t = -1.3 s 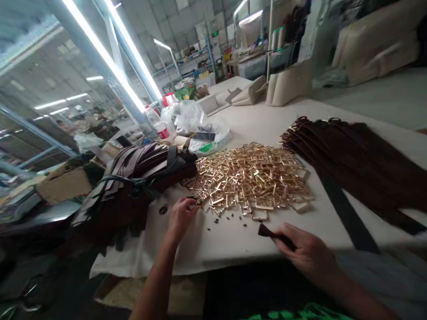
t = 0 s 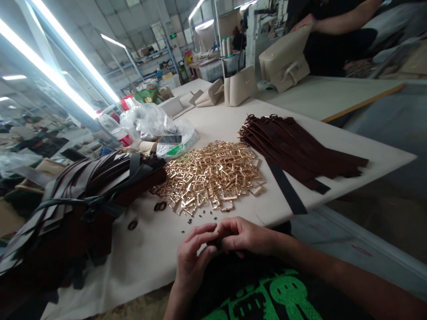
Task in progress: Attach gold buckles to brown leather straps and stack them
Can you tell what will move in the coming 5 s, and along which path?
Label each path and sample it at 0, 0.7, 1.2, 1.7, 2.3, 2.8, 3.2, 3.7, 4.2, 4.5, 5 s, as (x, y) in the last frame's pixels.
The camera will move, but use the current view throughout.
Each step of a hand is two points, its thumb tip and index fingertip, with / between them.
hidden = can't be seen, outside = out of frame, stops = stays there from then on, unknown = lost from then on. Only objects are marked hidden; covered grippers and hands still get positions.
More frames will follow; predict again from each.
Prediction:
brown leather strap: (215, 242) (223, 246) (232, 218) (233, 220) (233, 221) (233, 221) (233, 221) (233, 222) (225, 233) (212, 230) (217, 220)
gold buckle: hidden hidden hidden hidden hidden hidden (178, 220) (176, 211) (191, 209) (200, 213) (207, 211)
left hand: (214, 246)/(219, 235) (224, 252)/(219, 236) (186, 224)/(187, 222) (181, 212)/(179, 213) (181, 223)/(183, 218) (179, 228)/(176, 221) (180, 230)/(180, 222) (179, 209)/(171, 210) (188, 205)/(186, 206) (198, 207)/(193, 203) (203, 209)/(201, 209)
right hand: (220, 248)/(219, 242) (223, 253)/(232, 258) (231, 219)/(236, 226) (232, 221)/(238, 227) (234, 223)/(239, 229) (234, 222)/(239, 229) (234, 223)/(238, 229) (235, 224)/(240, 230) (228, 234)/(232, 238) (215, 231)/(218, 235) (218, 222)/(222, 227)

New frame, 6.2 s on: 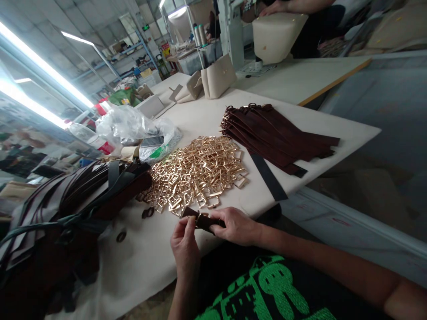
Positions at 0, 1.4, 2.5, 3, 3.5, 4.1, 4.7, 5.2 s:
brown leather strap: (209, 223) (195, 214) (197, 220) (197, 222) (197, 219) (207, 251) (180, 179) (182, 192)
gold buckle: (199, 220) (204, 219) (204, 222) (204, 223) (203, 221) (212, 244) (198, 230) (189, 222)
left hand: (192, 217)/(193, 220) (202, 216)/(196, 210) (198, 218)/(194, 215) (200, 221)/(196, 218) (191, 224)/(191, 216) (215, 247)/(214, 229) (193, 247)/(199, 250) (195, 230)/(193, 226)
right hand: (212, 228)/(211, 230) (204, 222)/(208, 229) (203, 223)/(209, 230) (208, 227)/(207, 230) (202, 221)/(211, 226) (215, 244)/(220, 246) (166, 237)/(178, 229) (193, 242)/(194, 228)

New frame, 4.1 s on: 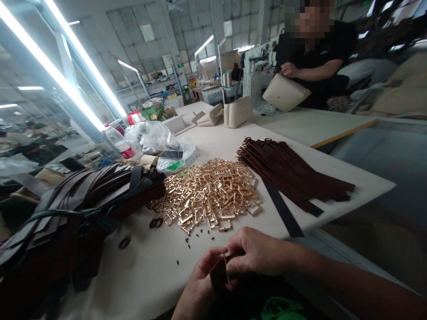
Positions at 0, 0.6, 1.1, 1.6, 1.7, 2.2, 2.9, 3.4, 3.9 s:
brown leather strap: (220, 276) (202, 194) (198, 208) (201, 203) (198, 204) (197, 206) (193, 208) (193, 207) (195, 209)
gold buckle: (226, 268) (211, 251) (201, 240) (206, 240) (205, 240) (212, 243) (215, 244) (213, 247) (213, 254)
small brown leather loop: (153, 223) (153, 223) (153, 223) (153, 223) (153, 223) (153, 223) (153, 223) (158, 225) (190, 234)
left hand: (229, 272)/(227, 254) (206, 267)/(209, 273) (206, 251)/(203, 246) (214, 244)/(214, 241) (214, 244)/(215, 242) (206, 228)/(207, 228) (164, 224)/(165, 225) (155, 224)/(157, 230) (187, 237)/(185, 230)
right hand: (230, 269)/(235, 273) (185, 250)/(196, 244) (204, 263)/(205, 248) (206, 235)/(205, 243) (205, 235)/(204, 242) (206, 235)/(210, 244) (207, 228)/(208, 239) (207, 231)/(208, 242) (206, 237)/(209, 249)

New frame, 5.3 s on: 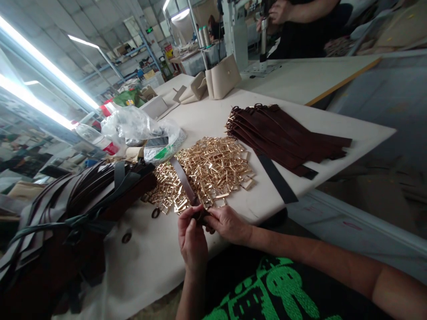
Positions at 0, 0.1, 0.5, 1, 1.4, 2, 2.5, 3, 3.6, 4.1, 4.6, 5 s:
brown leather strap: (189, 190) (188, 191) (185, 194) (183, 196) (180, 200) (182, 200) (185, 200) (185, 202) (187, 196) (189, 192) (189, 190) (185, 196)
small brown leather loop: (198, 216) (197, 217) (196, 218) (192, 220) (189, 224) (192, 225) (194, 224) (197, 223) hidden hidden hidden hidden
left hand: (194, 219)/(193, 210) (193, 221)/(193, 211) (192, 219)/(191, 212) (191, 222)/(189, 216) (191, 224)/(189, 220) (195, 226)/(190, 222) (190, 227)/(190, 220) (195, 224)/(191, 218) (201, 221)/(200, 218) (201, 225)/(202, 219) (199, 214)/(201, 224) (197, 215)/(198, 216)

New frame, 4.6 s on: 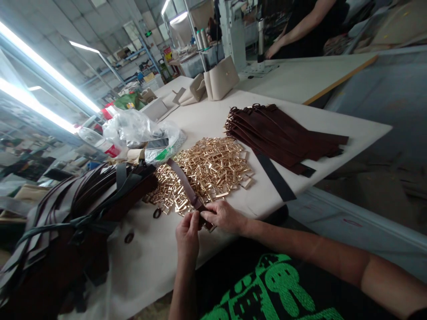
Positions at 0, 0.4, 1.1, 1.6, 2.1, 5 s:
brown leather strap: (189, 190) (186, 196) (183, 201) (182, 206) (183, 204) hidden
left hand: (199, 213)/(201, 224) (198, 215)/(199, 216) (179, 203)/(189, 201) (195, 214)/(199, 207) (202, 214)/(204, 209) (130, 189)/(128, 183)
right hand: (202, 214)/(203, 224) (202, 218)/(205, 224) (205, 221)/(209, 228) (204, 220)/(200, 220) (204, 222)/(201, 222) (235, 174)/(234, 173)

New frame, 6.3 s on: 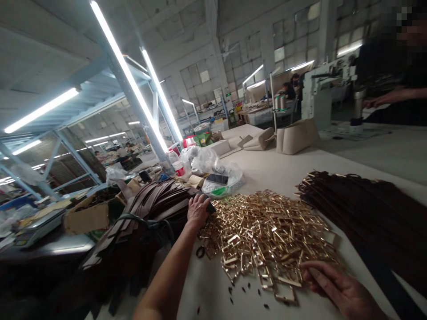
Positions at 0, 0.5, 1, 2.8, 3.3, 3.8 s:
brown leather strap: (209, 207) (228, 227) (262, 268) (231, 302) (243, 310) outside
left hand: (207, 212)/(212, 200) (220, 249)/(228, 234) outside (196, 264)/(196, 261) (208, 276)/(208, 274) (233, 301)/(231, 314)
right hand: (308, 272)/(301, 267) (293, 267)/(279, 260) (250, 247)/(247, 250) (287, 226)/(283, 214) outside outside

